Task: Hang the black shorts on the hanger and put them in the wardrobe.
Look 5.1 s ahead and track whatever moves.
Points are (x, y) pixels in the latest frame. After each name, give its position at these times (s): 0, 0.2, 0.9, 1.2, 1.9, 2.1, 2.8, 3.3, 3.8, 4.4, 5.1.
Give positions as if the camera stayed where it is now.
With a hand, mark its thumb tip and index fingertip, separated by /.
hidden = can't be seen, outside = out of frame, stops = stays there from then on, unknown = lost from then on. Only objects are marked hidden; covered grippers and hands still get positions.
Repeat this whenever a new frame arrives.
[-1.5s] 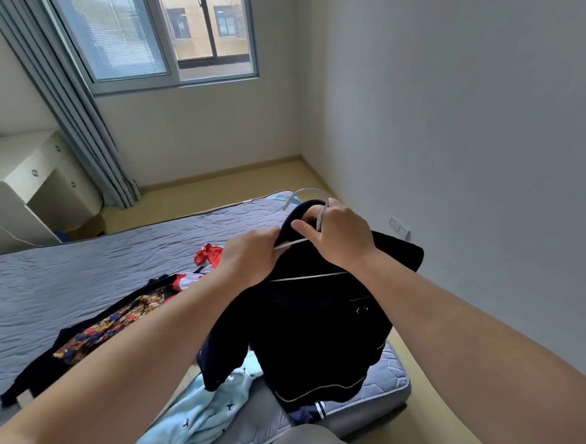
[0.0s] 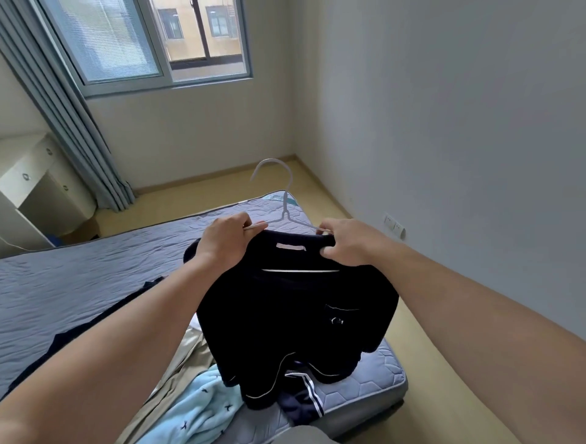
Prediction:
black garment with white piping: (293, 309) (293, 310) (316, 321) (349, 350) outside outside outside hidden hidden hidden hidden
white wire hanger: (287, 229) (294, 221) (334, 247) (377, 298) outside outside hidden hidden hidden hidden hidden
left hand: (264, 222)/(247, 232) (268, 212)/(254, 221) (290, 223)/(295, 228) (331, 263)/(338, 266) outside outside unknown
right hand: (326, 249)/(319, 237) (340, 221)/(327, 217) (387, 268)/(369, 268) (428, 337)/(406, 332) outside unknown

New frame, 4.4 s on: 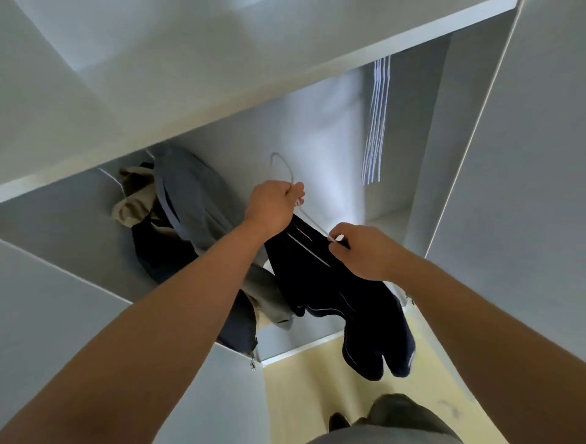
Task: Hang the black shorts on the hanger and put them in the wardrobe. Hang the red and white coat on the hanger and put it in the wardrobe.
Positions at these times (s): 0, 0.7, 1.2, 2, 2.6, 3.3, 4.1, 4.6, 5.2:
black garment with white piping: (334, 288) (262, 230) (232, 226) (237, 242) (262, 249) stops
white wire hanger: (302, 215) (215, 160) (193, 156) (195, 181) (189, 163) (189, 163) (189, 163) (189, 163) hidden
white wire hanger: hidden hidden hidden hidden hidden hidden (356, 114) (327, 163) (402, 318)
left hand: (298, 183)/(302, 202) (205, 138)/(213, 146) (191, 143)/(193, 144) (198, 149)/(186, 166) (337, 151)/(339, 156) (367, 155)/(370, 157) (365, 151)/(366, 154) (344, 156)/(341, 159) (410, 330)/(411, 335)
right hand: (331, 242)/(329, 243) (233, 192)/(234, 194) (211, 178)/(211, 177) (213, 184)/(222, 193) (361, 177)/(358, 183) (377, 167)/(385, 160) (371, 161)/(369, 163) (384, 224)/(378, 227) (411, 391)/(408, 399)

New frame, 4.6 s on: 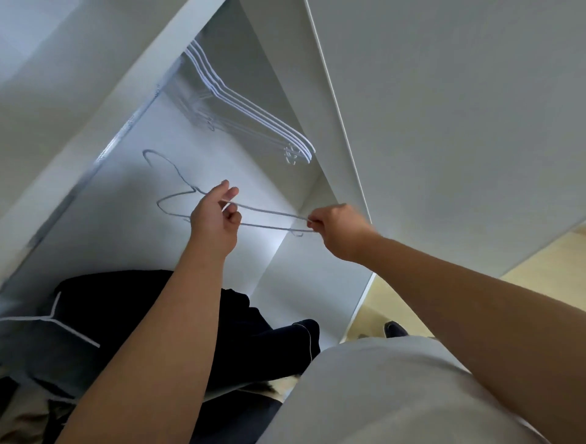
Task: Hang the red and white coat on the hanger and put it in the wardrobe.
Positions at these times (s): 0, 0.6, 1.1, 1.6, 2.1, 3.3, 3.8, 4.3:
white wire hanger: (220, 205) (403, 303) outside hidden hidden hidden hidden hidden
left hand: (231, 186)/(231, 191) (420, 312)/(425, 318) outside unknown
right hand: (319, 223)/(317, 230) (462, 367)/(464, 372) outside unknown

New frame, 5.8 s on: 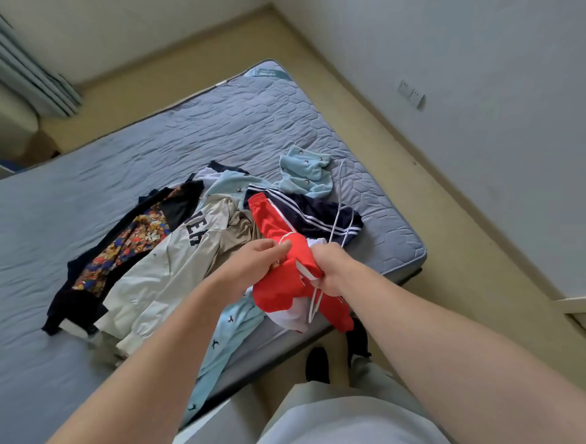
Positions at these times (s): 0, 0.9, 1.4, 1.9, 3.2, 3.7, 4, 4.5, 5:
white wire hanger: (337, 229) (504, 214) outside outside hidden outside outside outside outside
red and white zip jacket: (291, 279) (427, 325) (520, 374) (564, 375) (529, 369) (548, 367) (536, 332) (520, 305) (496, 305)
left hand: (293, 244)/(283, 260) (432, 311)/(473, 269) (536, 315)/(570, 323) outside outside unknown
right hand: (297, 253)/(293, 248) (545, 348)/(579, 349) outside outside outside outside outside outside outside

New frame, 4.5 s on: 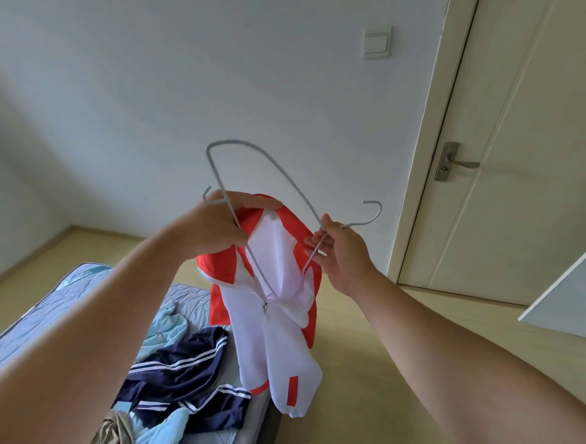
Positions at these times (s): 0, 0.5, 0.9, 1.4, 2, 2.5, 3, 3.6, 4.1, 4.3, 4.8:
white wire hanger: (288, 224) (295, 242) (297, 240) (305, 239) (290, 243) (308, 248) (300, 234) (293, 234) (268, 208) (254, 202) (239, 214)
red and white zip jacket: (267, 302) (269, 313) (268, 296) (279, 295) (303, 320) (310, 316) (303, 307) (306, 313) (284, 284) (271, 275) (270, 286)
left hand: (233, 244)/(280, 205) (191, 251)/(231, 218) (184, 242)/(215, 214) (175, 236)/(212, 209) (251, 231)/(262, 231) (281, 241)/(273, 244) (269, 223)/(264, 226) (273, 227)/(254, 238) (244, 200)/(238, 207) (233, 194)/(231, 193) (228, 197)/(215, 215)
right hand: (320, 219)/(318, 234) (325, 223)/(321, 240) (320, 223)/(317, 240) (320, 219)/(320, 237) (281, 226)/(295, 243) (294, 229)/(309, 242) (341, 247)/(351, 250) (330, 226)/(328, 230) (367, 236)/(359, 238) (360, 247)/(362, 250) (341, 253)/(353, 244)

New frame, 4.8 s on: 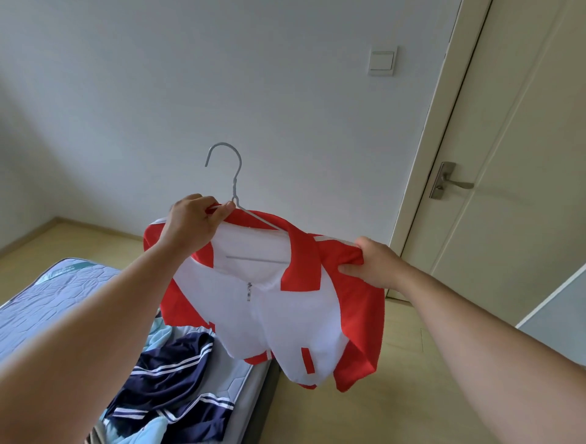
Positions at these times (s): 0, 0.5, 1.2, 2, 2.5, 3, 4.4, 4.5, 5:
white wire hanger: (238, 222) (238, 217) (244, 218) (289, 223) (314, 229) (341, 237) (506, 277) (543, 284) outside
red and white zip jacket: (266, 298) (254, 299) (263, 287) (287, 293) (325, 298) (341, 313) (451, 340) (482, 352) outside
left hand: (228, 203)/(213, 221) (230, 196)/(210, 219) (237, 199)/(213, 223) (284, 207)/(257, 224) (228, 258)/(242, 258) (244, 266)/(244, 262) (477, 254)/(460, 254) (514, 260)/(500, 257) outside
right hand: (339, 267)/(352, 259) (334, 255)/(342, 250) (342, 254)/(353, 249) (302, 239)/(300, 215) (330, 222)/(330, 220) (362, 233)/(353, 226) (525, 280)/(521, 293) (568, 292)/(567, 307) outside

